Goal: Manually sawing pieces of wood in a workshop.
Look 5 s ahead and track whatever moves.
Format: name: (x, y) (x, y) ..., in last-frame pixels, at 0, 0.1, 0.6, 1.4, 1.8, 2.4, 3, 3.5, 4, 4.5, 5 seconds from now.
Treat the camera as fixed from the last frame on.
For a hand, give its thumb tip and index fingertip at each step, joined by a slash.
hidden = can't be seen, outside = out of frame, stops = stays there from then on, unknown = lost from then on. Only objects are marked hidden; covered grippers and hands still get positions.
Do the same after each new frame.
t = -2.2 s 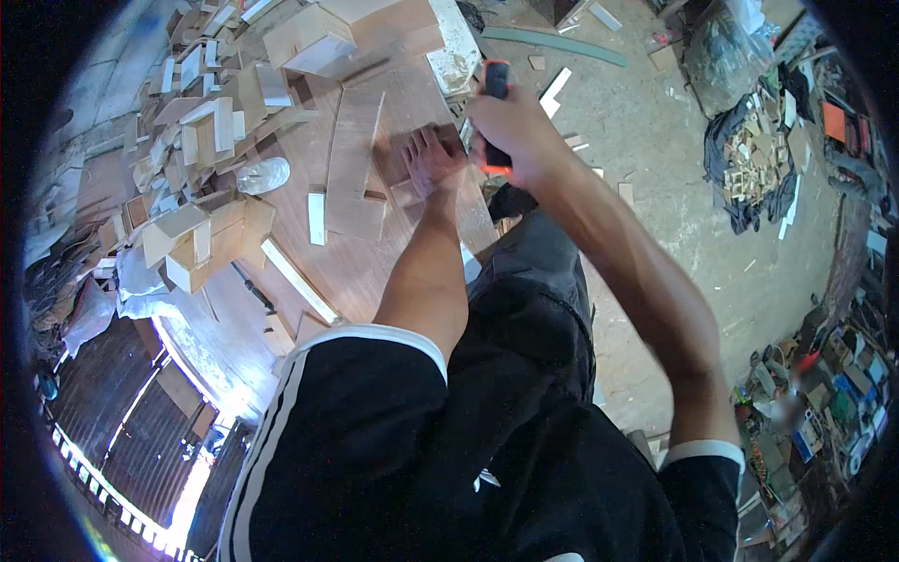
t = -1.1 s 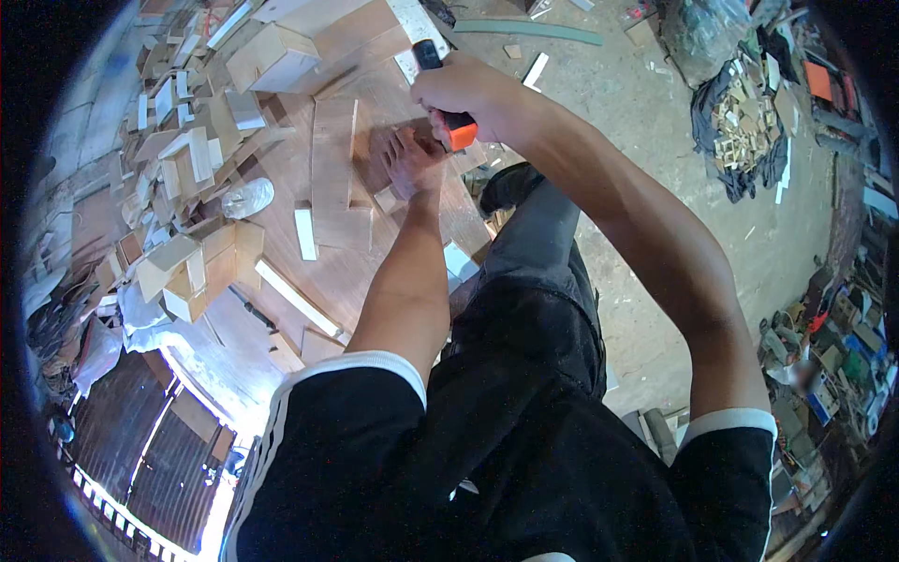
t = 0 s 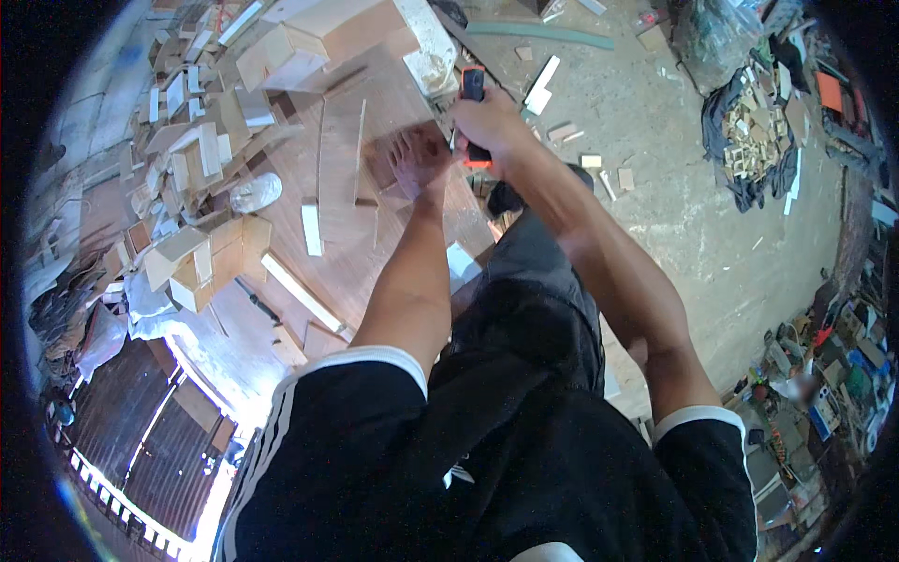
hand saw with orange and black handle: (472, 121) (484, 126) (475, 143) (481, 134) (461, 111) (451, 120) (457, 112) (453, 114) (468, 108) (427, 122) (435, 117)
left hand: (444, 139)/(427, 131) (448, 138)/(428, 129) (446, 139)/(431, 131) (447, 138)/(431, 130) (451, 137)/(430, 127) (450, 136)/(427, 131) (455, 133)/(433, 131) (456, 138)/(428, 124) (461, 148)/(435, 135) (425, 147)/(397, 131) (442, 149)/(417, 137)
right hand: (453, 111)/(460, 109) (460, 109)/(467, 105) (454, 126)/(463, 122) (456, 121)/(466, 116) (434, 99)/(443, 98) (423, 110)/(431, 105) (429, 106)/(437, 103) (423, 110)/(429, 117) (434, 105)/(438, 115) (387, 126)/(398, 135) (413, 110)/(419, 121)

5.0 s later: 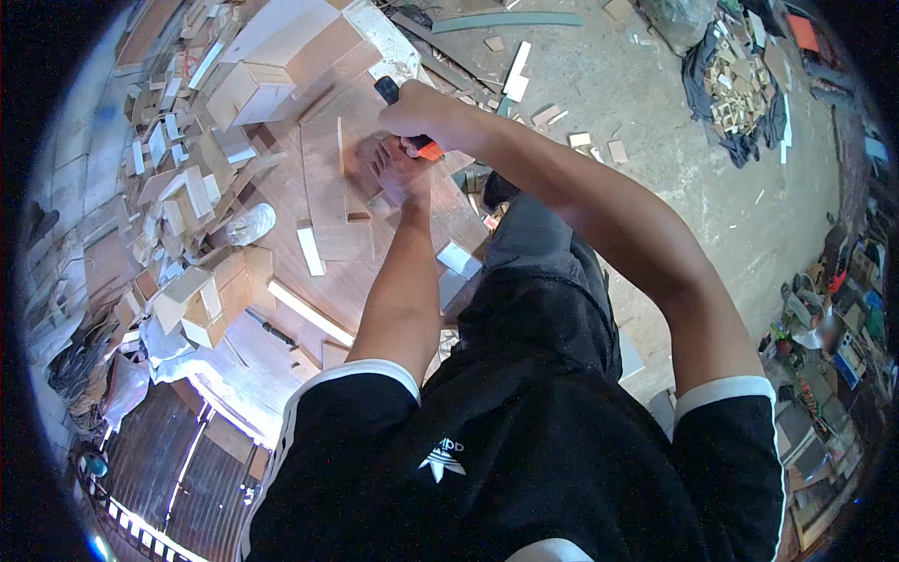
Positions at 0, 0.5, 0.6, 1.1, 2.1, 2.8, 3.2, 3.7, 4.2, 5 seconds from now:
hand saw with orange and black handle: (409, 122) (428, 118) (399, 132) (411, 125) (456, 113) (421, 119) (538, 89) (609, 144) (624, 142) (660, 234)
short plywood strip: (416, 183) (416, 183) (416, 183) (416, 183) (416, 183) (416, 183) (416, 183) (438, 176) (518, 172) (659, 382)
left hand: (430, 150)/(403, 142) (448, 144)/(421, 133) (451, 145)/(421, 131) (435, 142)/(400, 128) (428, 133)/(403, 139) (440, 141)/(412, 131) (420, 129)/(407, 132) (426, 180)/(408, 157) (470, 173)/(455, 156) (574, 289)/(566, 264)
right hand: (386, 119)/(394, 129) (399, 121)/(410, 125) (393, 128)/(404, 127) (391, 129)/(405, 135) (434, 100)/(440, 99) (404, 116)/(410, 122) (546, 106)/(547, 99) (610, 168)/(615, 165) (628, 172)/(631, 168) (663, 257)/(654, 241)

